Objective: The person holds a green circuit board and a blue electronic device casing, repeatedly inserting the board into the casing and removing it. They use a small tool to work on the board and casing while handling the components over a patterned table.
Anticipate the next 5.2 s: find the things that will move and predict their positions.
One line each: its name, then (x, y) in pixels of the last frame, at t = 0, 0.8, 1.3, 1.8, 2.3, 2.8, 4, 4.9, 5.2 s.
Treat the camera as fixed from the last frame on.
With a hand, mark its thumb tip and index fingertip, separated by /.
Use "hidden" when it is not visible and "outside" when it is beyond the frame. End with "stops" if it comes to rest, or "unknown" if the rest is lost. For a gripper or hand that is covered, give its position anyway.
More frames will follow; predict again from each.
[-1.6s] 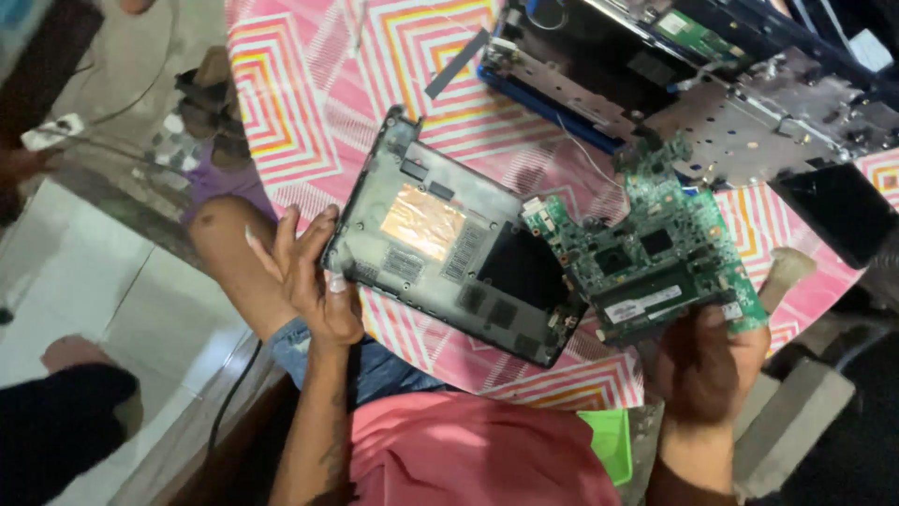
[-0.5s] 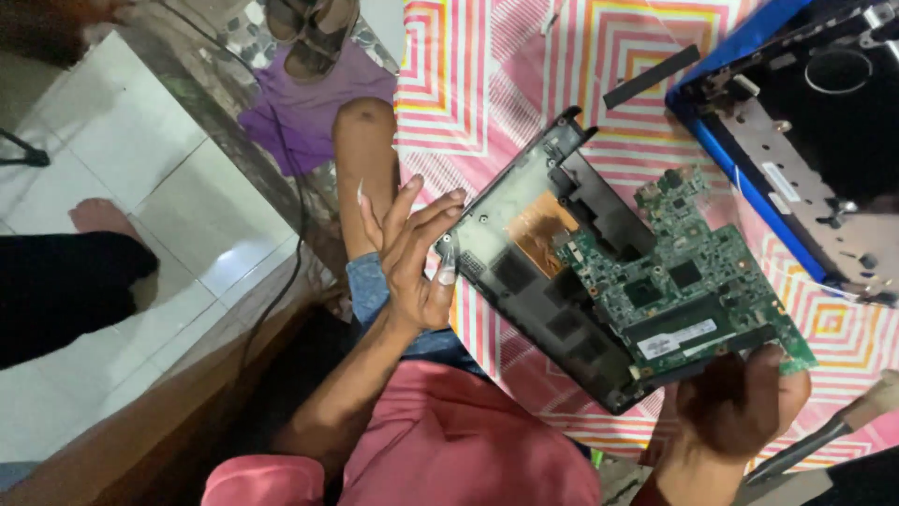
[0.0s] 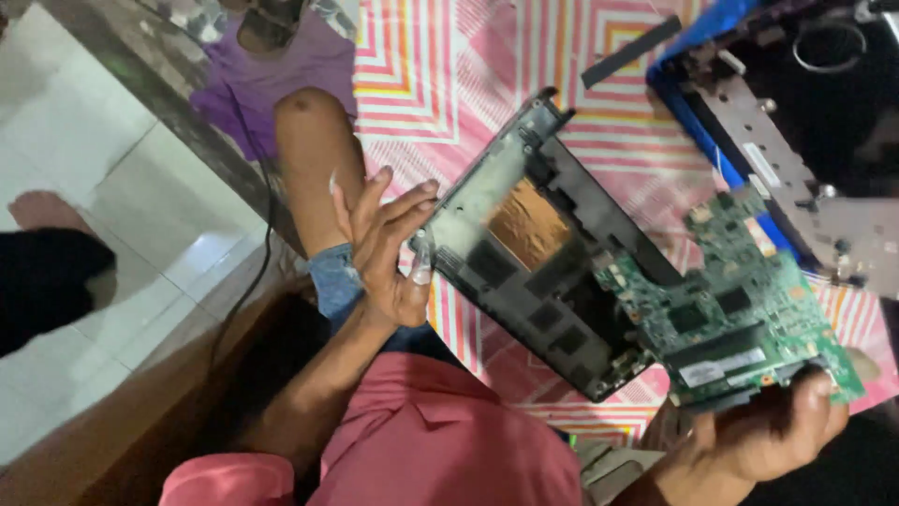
green circuit board: (723, 312) (625, 282) (627, 266) (559, 288) (553, 266) (556, 242) (556, 231) (537, 261) (536, 255)
black laptop bottom casing: (569, 260) (568, 260) (612, 263) (612, 263) (612, 263) (617, 263) (614, 258) (605, 253) (610, 249)
left hand: (420, 270)/(432, 213) (425, 271)/(431, 219) (415, 281)/(420, 219) (526, 407)/(526, 292) (507, 379)/(506, 372) (417, 211)/(431, 173) (398, 217)/(439, 187) (389, 213)/(443, 188) (391, 211)/(443, 188)
right hand: (798, 392)/(826, 360) (708, 330)/(700, 340) (673, 330)/(681, 339) (629, 381)/(623, 355) (606, 359)/(578, 345) (579, 336)/(580, 316) (590, 325)/(580, 306) (579, 379)/(575, 333) (565, 383)/(565, 324)

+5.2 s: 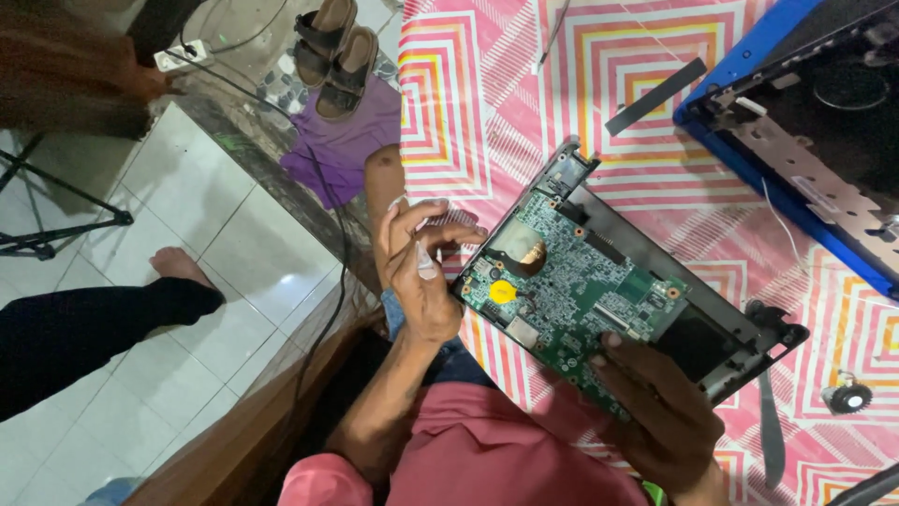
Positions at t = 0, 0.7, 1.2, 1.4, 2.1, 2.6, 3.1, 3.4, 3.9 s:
green circuit board: (569, 295) (563, 294) (562, 284) (559, 280) (563, 284) (562, 280) (576, 286) (586, 291) (587, 290)
black laptop bottom casing: (622, 298) (619, 295) (624, 287) (626, 282) (637, 283) (626, 281) (679, 315) (688, 324) (679, 301)
left hand: (425, 264)/(476, 236) (425, 264)/(476, 236) (458, 306)/(462, 249) (494, 331)/(455, 257) (502, 336)/(502, 269) (503, 326)/(502, 268) (549, 351)/(533, 274) (614, 385)/(628, 280) (615, 360)/(621, 272)
right hand: (600, 424)/(601, 364) (585, 400)/(589, 362) (588, 394)/(585, 352) (586, 389)/(578, 351) (595, 392)/(575, 348) (594, 393)/(575, 336) (566, 436)/(583, 346) (593, 431)/(604, 382) (646, 350)/(667, 308)

